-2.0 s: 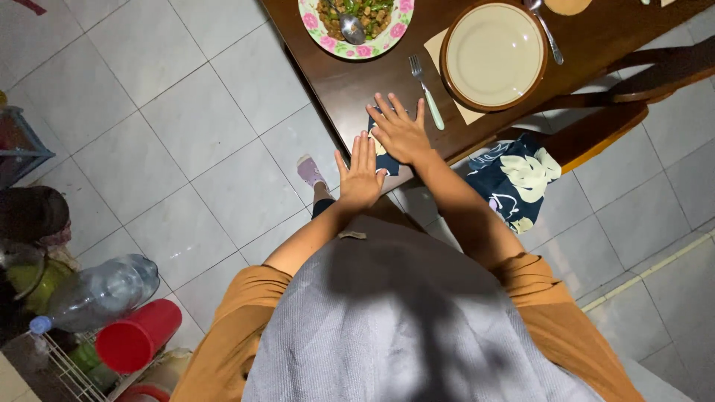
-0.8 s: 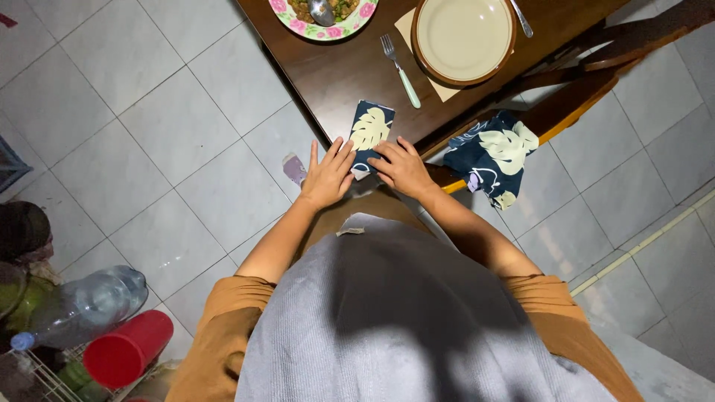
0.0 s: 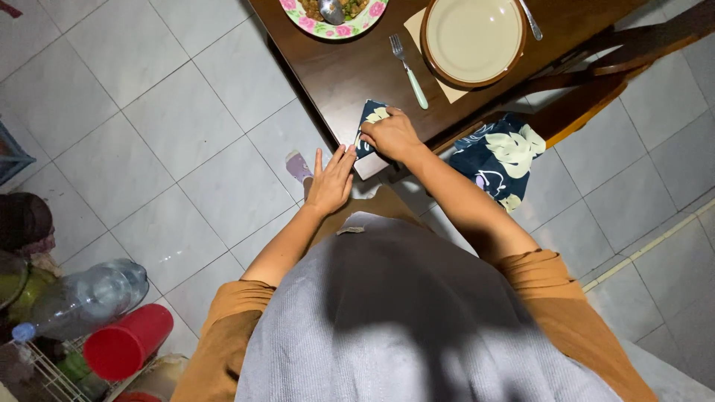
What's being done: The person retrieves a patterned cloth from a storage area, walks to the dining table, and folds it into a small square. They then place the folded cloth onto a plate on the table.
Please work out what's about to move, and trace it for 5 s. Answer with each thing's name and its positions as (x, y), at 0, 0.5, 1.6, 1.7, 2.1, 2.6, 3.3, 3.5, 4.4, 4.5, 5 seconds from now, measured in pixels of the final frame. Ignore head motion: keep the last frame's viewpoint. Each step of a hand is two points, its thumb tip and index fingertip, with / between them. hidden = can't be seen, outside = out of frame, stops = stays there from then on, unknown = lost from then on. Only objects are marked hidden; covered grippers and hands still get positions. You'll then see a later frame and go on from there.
navy cloth napkin with cream and white leaf print: (371, 125) (370, 125) (374, 139) (374, 140) (374, 151) (370, 140) (365, 142) (364, 144) (363, 171) (367, 174) (382, 161)
left hand: (349, 176)/(353, 153) (347, 174)/(353, 157) (342, 175)/(364, 151) (344, 171)/(366, 151) (359, 172)/(362, 157) (362, 147)/(357, 146) (349, 145)/(344, 146) (355, 154)/(348, 162) (352, 159)/(347, 159) (361, 158)/(356, 155) (372, 164)/(377, 153)
right hand: (363, 137)/(368, 133) (361, 135)/(370, 129) (389, 164)/(377, 145) (386, 171)/(377, 148) (378, 173)/(379, 159) (373, 139)/(381, 141) (366, 172)/(362, 143) (363, 173)/(360, 145) (384, 148)/(384, 130) (386, 149)/(379, 139) (397, 150)/(391, 143)

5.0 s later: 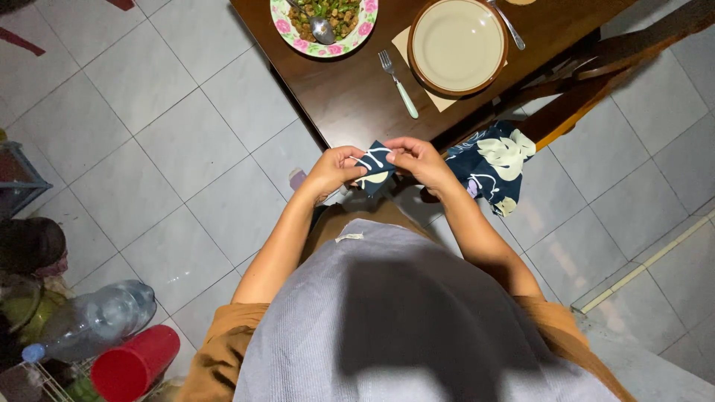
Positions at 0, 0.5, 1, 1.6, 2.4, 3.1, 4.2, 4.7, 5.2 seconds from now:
navy cloth napkin with cream and white leaf print: (374, 168) (371, 169) (379, 162) (383, 157) (394, 170) (401, 160) (396, 145) (395, 159) (404, 182)
left hand: (365, 171)/(370, 161) (374, 165)/(375, 166) (371, 163)/(379, 162) (366, 149)/(369, 143) (384, 170)/(386, 156) (389, 160)/(378, 147) (360, 141)/(369, 136) (354, 132)/(374, 137) (379, 155)/(394, 164)
right hand: (388, 156)/(382, 149) (368, 147)/(375, 150) (383, 131)/(387, 134) (382, 155)/(382, 149) (408, 180)/(407, 153) (411, 164)/(415, 157) (430, 146)/(440, 122) (410, 159)/(417, 126) (421, 160)/(416, 148)

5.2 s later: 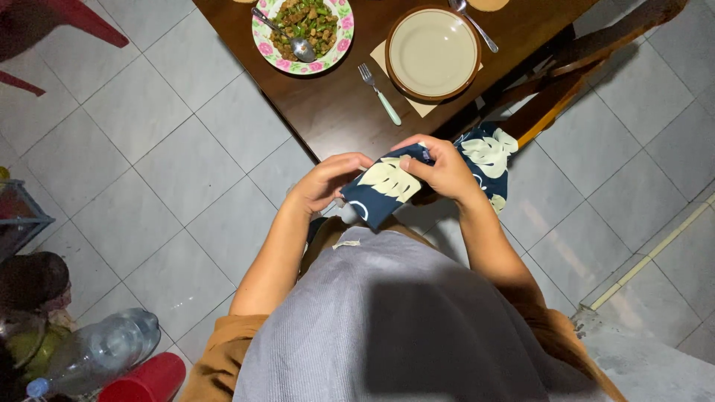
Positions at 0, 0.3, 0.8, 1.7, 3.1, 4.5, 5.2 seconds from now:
navy cloth napkin with cream and white leaf print: (385, 184) (378, 177) (368, 164) (363, 180) (499, 165) (430, 62) (431, 55)
left hand: (359, 160)/(375, 168) (370, 156)/(381, 161) (349, 147)/(369, 143) (353, 171)/(370, 166) (483, 167)/(482, 163) (424, 68)/(420, 65) (437, 65)/(429, 54)
right hand: (400, 161)/(395, 151) (390, 163)/(386, 147) (378, 183)/(370, 168) (359, 191)/(354, 156) (537, 169)/(536, 150) (448, 47)/(447, 39) (453, 51)/(446, 35)

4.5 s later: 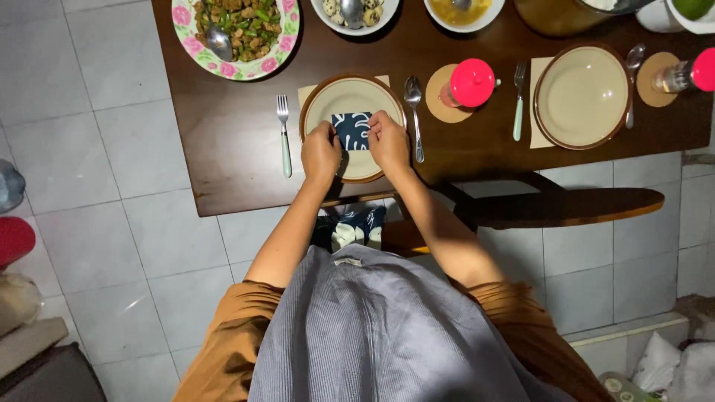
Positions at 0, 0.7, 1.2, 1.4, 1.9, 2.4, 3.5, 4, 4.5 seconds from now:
navy cloth napkin with lilac and cream leaves: (352, 229) (352, 229) (344, 237) (341, 245) (346, 243) (345, 245) (206, 262) (195, 239) (205, 183)
left hand: (336, 137)/(333, 132) (345, 144)/(344, 128) (338, 219)/(337, 209) (330, 230)/(331, 220) (321, 264)/(317, 246) (318, 282)/(316, 263) (115, 286)/(118, 281) (104, 281)/(104, 277) (105, 179)/(98, 171)
right hand: (370, 130)/(371, 124) (362, 143)/(361, 125) (349, 225)/(351, 222) (355, 236)/(355, 230) (354, 273)/(366, 273) (355, 265)/(361, 270) (214, 287)/(205, 277) (194, 248)/(176, 251) (207, 250)/(204, 254)

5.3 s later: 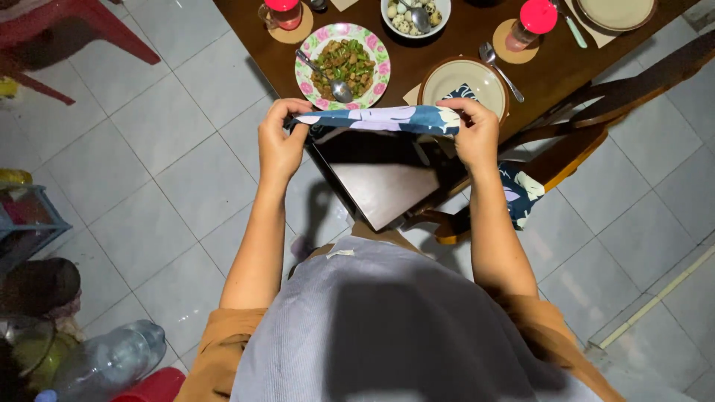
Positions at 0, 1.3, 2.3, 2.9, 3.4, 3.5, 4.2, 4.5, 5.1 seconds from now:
navy cloth napkin with lilac and cream leaves: (378, 121) (389, 150) (377, 153) (380, 152) (379, 150) (380, 150) (367, 168) (368, 168) (365, 162)
left hand: (306, 119)/(305, 113) (325, 176)/(335, 159) (336, 146)/(324, 134) (368, 186)/(363, 158) (381, 196)/(379, 169) (377, 187)/(377, 164) (345, 190)/(345, 180) (340, 200)/(350, 188) (337, 176)/(339, 176)
right hand: (445, 116)/(440, 107) (472, 166)/(457, 162) (421, 140)/(428, 117) (383, 188)/(387, 161) (416, 171)/(416, 167) (410, 163)/(411, 160) (393, 185)/(375, 173) (397, 192)/(383, 182) (390, 187)/(385, 174)

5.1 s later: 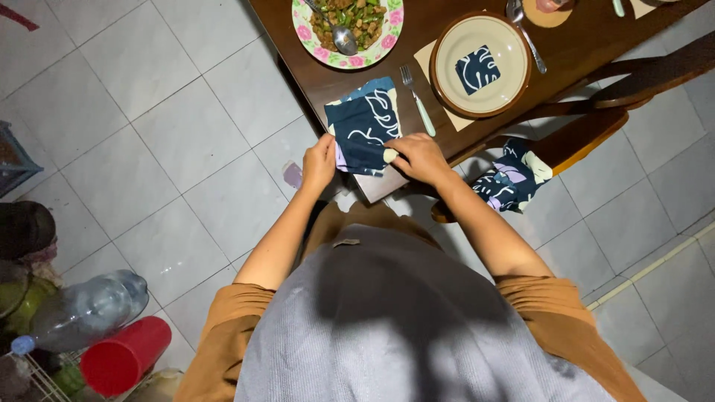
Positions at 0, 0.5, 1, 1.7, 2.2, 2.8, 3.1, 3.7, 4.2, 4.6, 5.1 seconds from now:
navy cloth napkin with lilac and cream leaves: (364, 130) (361, 129) (365, 132) (363, 125) (362, 126) (364, 123) (367, 122) (369, 113) (373, 112) stops
left hand: (332, 142)/(334, 142) (345, 136)/(334, 144) (347, 135)/(346, 138) (355, 135)/(350, 123) (341, 136)/(323, 124) (329, 129)/(323, 131) (334, 134)/(327, 127) (354, 138)/(347, 110) (361, 145)/(343, 115) (368, 167)/(364, 135) (367, 173)/(371, 147)
right hand: (390, 160)/(386, 145) (389, 114)/(391, 130) (390, 140)/(389, 136) (388, 133)/(387, 133) (385, 128)/(384, 121) (381, 113)/(387, 106) (386, 109)/(394, 104) (380, 116)/(391, 92) (378, 137)/(385, 108) (379, 143)/(385, 113) (393, 153)/(390, 137)

